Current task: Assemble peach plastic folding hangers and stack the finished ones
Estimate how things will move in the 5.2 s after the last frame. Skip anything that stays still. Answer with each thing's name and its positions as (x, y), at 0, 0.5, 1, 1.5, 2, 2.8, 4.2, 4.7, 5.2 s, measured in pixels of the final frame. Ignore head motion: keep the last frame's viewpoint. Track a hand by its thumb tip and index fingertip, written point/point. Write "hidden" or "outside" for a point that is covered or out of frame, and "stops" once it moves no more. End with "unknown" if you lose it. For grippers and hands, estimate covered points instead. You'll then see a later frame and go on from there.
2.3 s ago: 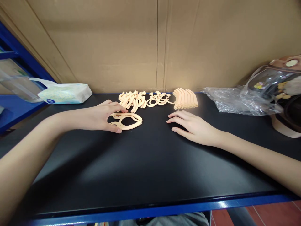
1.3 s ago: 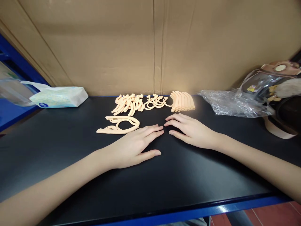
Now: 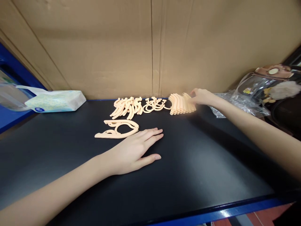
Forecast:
long curved peach hanger arm: (189, 100) (171, 126) (164, 137) stops
long curved peach hanger arm: (190, 100) (172, 122) (164, 133) stops
short S-shaped peach hanger piece: hidden hidden hidden hidden hidden (116, 113) (117, 110) (119, 98) (157, 122)
short S-shaped peach hanger piece: hidden hidden hidden hidden hidden (119, 113) (120, 111) (123, 101) (161, 130)
left hand: (159, 157)/(164, 137) (157, 141)/(158, 119) (154, 140)/(157, 135) (152, 141)/(155, 136) (151, 142)/(155, 136) (122, 114)/(115, 116) (118, 116)/(112, 120) (119, 110)/(114, 112) (148, 128)/(147, 129)
right hand: (189, 101)/(190, 95) (178, 129)/(173, 125) (170, 138)/(165, 136) (167, 142)/(164, 135) (168, 141)/(164, 135) (172, 140)/(167, 132) (172, 139)/(168, 136) (172, 136)/(168, 131) (172, 127)/(167, 121)

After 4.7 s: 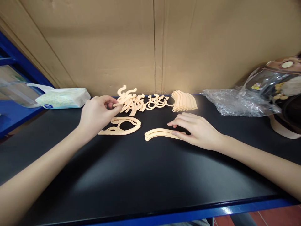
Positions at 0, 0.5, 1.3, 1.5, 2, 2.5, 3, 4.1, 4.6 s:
folded peach plastic hanger: (120, 127) (120, 127) (120, 127) (120, 127) (131, 127) (122, 126) (110, 125) stops
short S-shaped peach hanger piece: (120, 94) (159, 118) (158, 120) stops
short S-shaped peach hanger piece: (125, 97) (163, 126) (159, 123) (160, 123) (160, 123) stops
left hand: (121, 106)/(116, 108) (149, 124)/(148, 125) (147, 121)/(146, 121) (148, 123)/(148, 123) (139, 129)/(144, 120) (121, 130)/(134, 120) (144, 132)/(155, 128) (145, 131)/(153, 127) (149, 132)/(154, 131)
right hand: (173, 132)/(169, 128) (173, 123)/(169, 117) (174, 121)/(169, 120) (172, 122)/(168, 121) (176, 119)/(172, 119) (174, 121)/(171, 121) (173, 123)/(169, 123) (174, 123)/(166, 123) (175, 114)/(171, 115)

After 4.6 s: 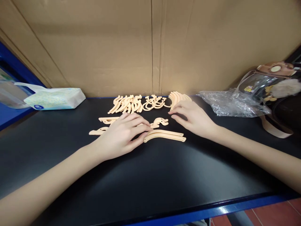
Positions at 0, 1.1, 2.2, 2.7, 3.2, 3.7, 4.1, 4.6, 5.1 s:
long curved peach hanger arm: (165, 136) (164, 137) (171, 142) (171, 145) (171, 145) (171, 145) (172, 145) (167, 148) (133, 138)
long curved peach hanger arm: (164, 132) (164, 132) (168, 138) stops
peach plastic hanger hook: (167, 105) (164, 103) (176, 125) (177, 125) (178, 126) (184, 116) (180, 116) (180, 117) (179, 119)
left hand: (148, 134)/(153, 133) (148, 139)/(154, 135) (155, 144)/(154, 145) (157, 149)/(155, 146) (156, 146)/(155, 144) (157, 152)/(154, 148) (159, 153)/(152, 149) (155, 132)/(154, 131) (146, 115)/(149, 123)
right hand: (173, 116)/(169, 116) (164, 99)/(165, 102) (180, 131)/(179, 131) (182, 120)/(173, 119) (182, 119)/(180, 121) (179, 121)/(183, 124) (176, 124)/(178, 127) (177, 125)/(178, 128) (176, 127)/(178, 131)

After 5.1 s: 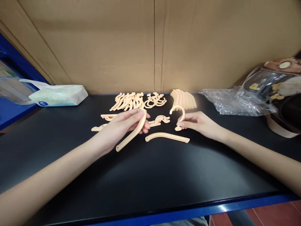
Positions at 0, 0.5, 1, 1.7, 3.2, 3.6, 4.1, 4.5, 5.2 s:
long curved peach hanger arm: (134, 134) (143, 121) (154, 125) (153, 127) (160, 129) (160, 130) (160, 130) (160, 130) (158, 127)
peach plastic hanger hook: (181, 116) (177, 113) (172, 110) stops
left hand: (146, 111)/(150, 119) (151, 114)/(154, 121) (155, 127)/(150, 131) (156, 129)/(150, 135) (161, 133)/(160, 132) (161, 134)/(161, 132) (161, 134)/(161, 131) (160, 134)/(160, 131) (160, 130)/(158, 129)
right hand: (178, 124)/(179, 128) (175, 123)/(175, 126) (168, 119)/(169, 122) (168, 122)/(168, 115) (170, 121)/(165, 109) (169, 121)/(164, 110) (168, 122)/(165, 109) (167, 122)/(166, 107) (168, 120)/(168, 104)

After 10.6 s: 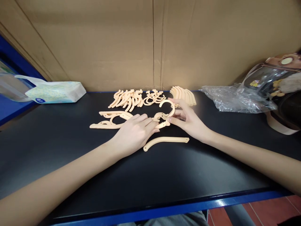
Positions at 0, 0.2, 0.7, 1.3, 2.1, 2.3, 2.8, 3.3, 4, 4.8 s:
long curved peach hanger arm: (159, 126) (159, 126) (158, 125) (157, 124) (156, 125) (154, 123) (150, 131) (136, 143) (135, 142) (136, 145)
long curved peach hanger arm: (166, 139) (166, 139) (166, 139) (166, 139) (166, 139) (166, 139) (163, 141) (161, 143) (170, 130) (170, 132)
peach plastic hanger hook: (171, 109) (170, 109) (170, 109) (170, 109) (170, 109) (170, 109) (157, 110) (154, 112) (150, 112) (153, 114)
left hand: (159, 129)/(155, 127) (159, 129)/(155, 127) (157, 127)/(154, 125) (157, 127)/(152, 126) (157, 127)/(154, 125) (154, 125)/(152, 124) (155, 134)/(157, 128) (156, 126)/(155, 131) (152, 122)/(154, 125) (158, 128)/(155, 131)
right hand: (166, 119)/(167, 102) (167, 117)/(166, 101) (168, 113)/(165, 101) (166, 119)/(166, 101) (167, 120)/(167, 103) (169, 115)/(168, 104) (163, 138)/(157, 126) (163, 142)/(162, 142) (163, 134)/(173, 135) (162, 137)/(169, 134)

